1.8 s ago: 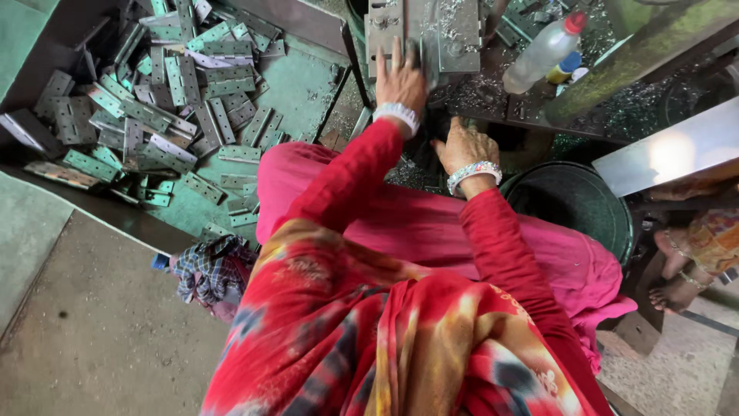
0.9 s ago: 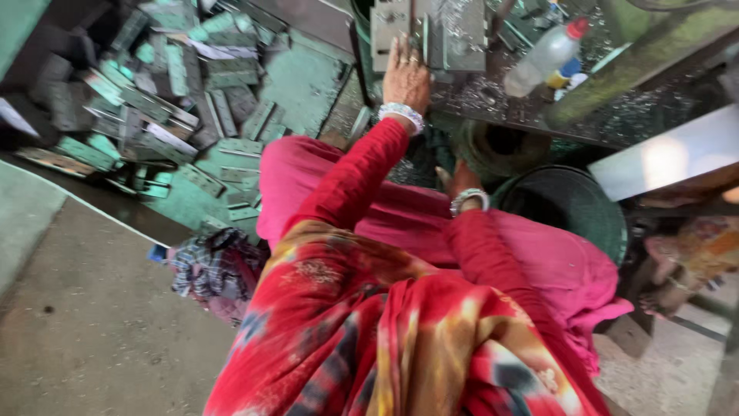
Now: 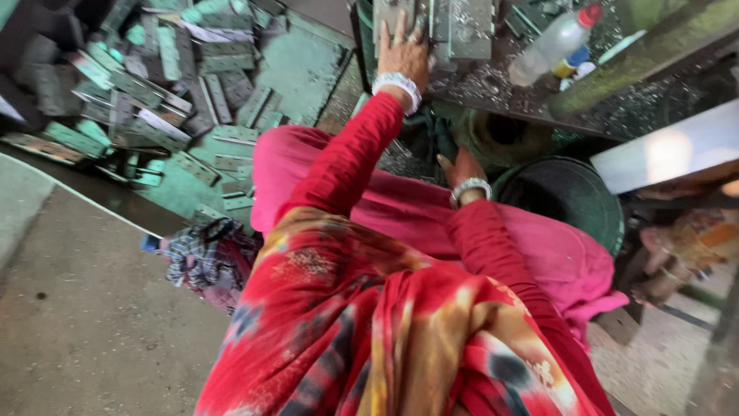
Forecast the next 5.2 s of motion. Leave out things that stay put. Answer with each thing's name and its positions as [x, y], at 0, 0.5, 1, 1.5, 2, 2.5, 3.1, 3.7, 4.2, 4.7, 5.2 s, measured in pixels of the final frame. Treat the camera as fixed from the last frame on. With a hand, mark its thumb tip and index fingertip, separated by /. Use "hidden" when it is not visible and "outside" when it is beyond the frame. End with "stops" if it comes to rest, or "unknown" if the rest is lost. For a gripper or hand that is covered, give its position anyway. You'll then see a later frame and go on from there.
cloth-wrapped machine lever handle: [445, 141] [447, 138] [457, 143] [469, 105] [457, 105] [448, 112] [458, 127] [448, 141] [444, 149] [445, 111] [450, 115]
steel hinge: hidden hidden hidden [203, 100] [371, 23] [428, 35] [431, 19] [432, 13] [434, 3] [430, 52] [455, 23]
left hand: [432, 57]/[423, 44] [433, 45]/[428, 35] [415, 12]/outside [232, 108]/[195, 88] [371, 40]/[358, 18] [436, 66]/[426, 56] [433, 52]/[427, 47] [435, 36]/[426, 22] [441, 39]/[432, 1] [415, 72]/[419, 53] [450, 38]/[453, 23]
right hand: [439, 154]/[463, 144] [442, 154]/[464, 150] [452, 154]/[471, 146] [475, 102]/[499, 101] [464, 102]/[486, 105] [441, 133]/[469, 114] [454, 147]/[474, 145] [443, 156]/[464, 153] [439, 160]/[461, 154] [440, 123]/[462, 119] [445, 125]/[464, 119]

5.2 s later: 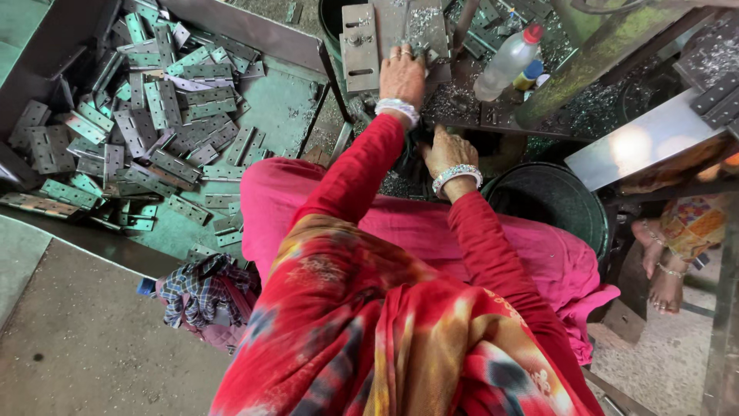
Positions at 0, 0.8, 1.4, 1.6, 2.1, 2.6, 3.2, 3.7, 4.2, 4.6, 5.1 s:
cloth-wrapped machine lever handle: [425, 135] [423, 137] [426, 155] [423, 156] [424, 161] [425, 163] [425, 159] [426, 158] [429, 151] [429, 165] [441, 118]
steel hinge: [418, 53] [394, 64] [395, 60] [396, 58] [395, 54] [395, 57] [397, 56] [394, 44] [394, 28] [395, 20] hidden
left hand: [415, 67]/[416, 54] [404, 87]/[393, 68] [402, 87]/[396, 73] [398, 85]/[392, 76] [398, 72]/[393, 57] [398, 76]/[394, 56] [397, 68]/[389, 54] [396, 67]/[388, 57] [399, 56]/[395, 41] [403, 49]/[400, 43] unknown
right hand: [421, 145]/[438, 138] [418, 148]/[439, 139] [421, 165]/[441, 157] [421, 169]/[442, 159] [419, 172]/[441, 169] [416, 179]/[437, 174] [419, 171]/[441, 167] [422, 174]/[443, 168] [425, 164]/[448, 154] [418, 166]/[440, 137] [447, 105]/[462, 100]

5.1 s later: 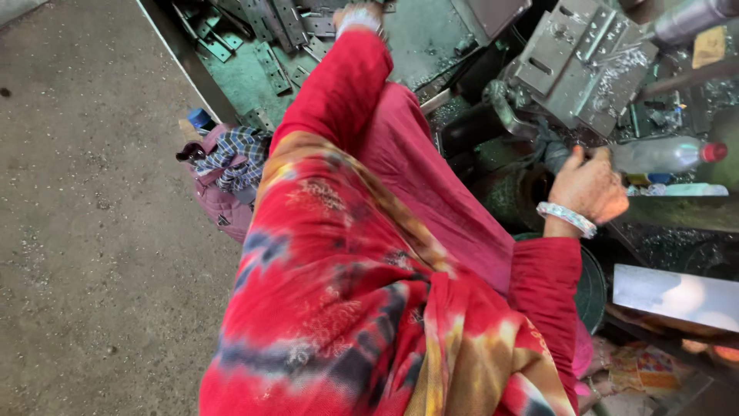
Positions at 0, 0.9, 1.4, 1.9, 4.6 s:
cloth-wrapped machine lever handle: [559, 157] [558, 163] [557, 163] [553, 161] [510, 172]
steel hinge: hidden hidden hidden [396, 62] [589, 64]
right hand: [575, 151]/[591, 157] [574, 159]/[595, 164] [574, 164]/[589, 167] [565, 161]/[583, 164] [499, 182]/[520, 189]

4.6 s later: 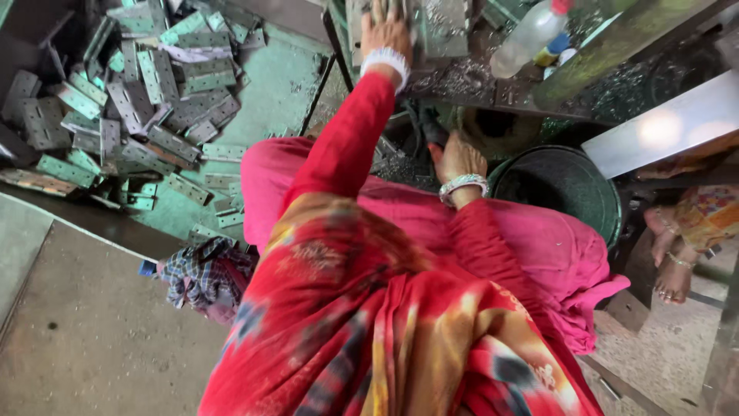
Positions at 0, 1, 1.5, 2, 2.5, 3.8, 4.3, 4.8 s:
cloth-wrapped machine lever handle: [434, 131] [425, 107] [428, 110] [434, 132] [434, 134] [431, 139] [436, 142] [444, 106]
steel hinge: [404, 14] [395, 43] [403, 35] [404, 29] [403, 29] [403, 9] [403, 3] hidden
left hand: [416, 26]/[406, 7] [403, 60]/[389, 50] [412, 61]/[401, 50] [413, 58]/[399, 44] [408, 59]/[395, 42] [400, 42]/[396, 32] [408, 24]/outside [245, 143]/[233, 137]
right hand: [432, 145]/[454, 138] [424, 115]/[442, 114] [427, 122]/[446, 113] [431, 142]/[452, 133] [431, 146]/[451, 140] [428, 154]/[449, 149] [432, 155]/[454, 143] [452, 116]/[467, 101]

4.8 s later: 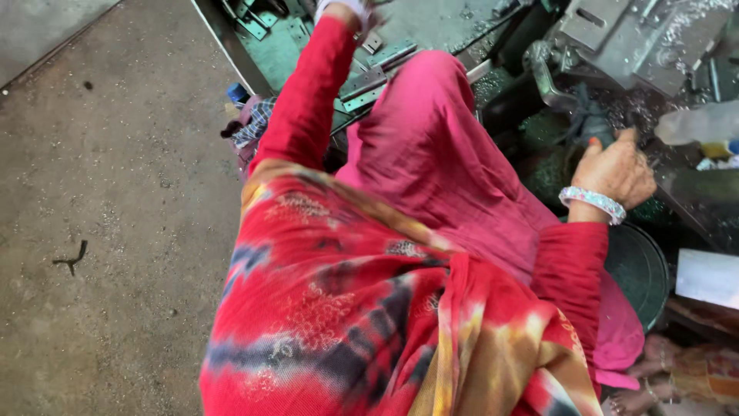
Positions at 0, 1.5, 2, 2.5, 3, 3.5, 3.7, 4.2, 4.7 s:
cloth-wrapped machine lever handle: [596, 129] [594, 141] [594, 141] [607, 123] [553, 146] [550, 150] [540, 157] [545, 153] [551, 149]
steel hinge: hidden [606, 57] [605, 112] [605, 29] [623, 17] [618, 22] [620, 20] [627, 14] hidden
left hand: [379, 36]/[370, 21] [591, 63]/[612, 37] [602, 105]/[605, 87] [597, 38]/[613, 8] [606, 46]/[602, 37] [620, 41]/[632, 3] [595, 52]/[591, 40] [600, 37]/[602, 25] [604, 22]/[618, 2]
right hand: [592, 144]/[620, 139] [592, 125]/[636, 112] [598, 132]/[599, 133] [591, 125]/[626, 115] [535, 161]/[565, 158] [535, 161]/[560, 167] [525, 166]/[550, 169] [530, 165]/[552, 171] [534, 160]/[557, 166]

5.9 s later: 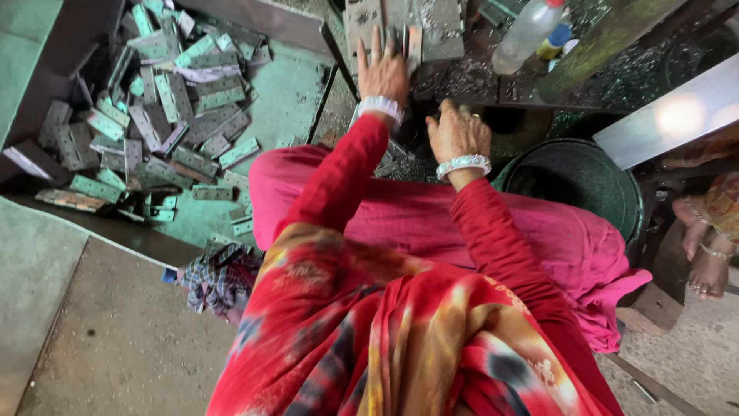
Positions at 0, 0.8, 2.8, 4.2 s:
cloth-wrapped machine lever handle: [432, 113] [436, 148] [446, 105] [446, 131]
steel hinge: [239, 153] [239, 153] hidden [445, 101]
right hand: [427, 122]/[446, 114] [431, 156]/[453, 145] [453, 103]/[477, 97] [441, 111]/[460, 94]

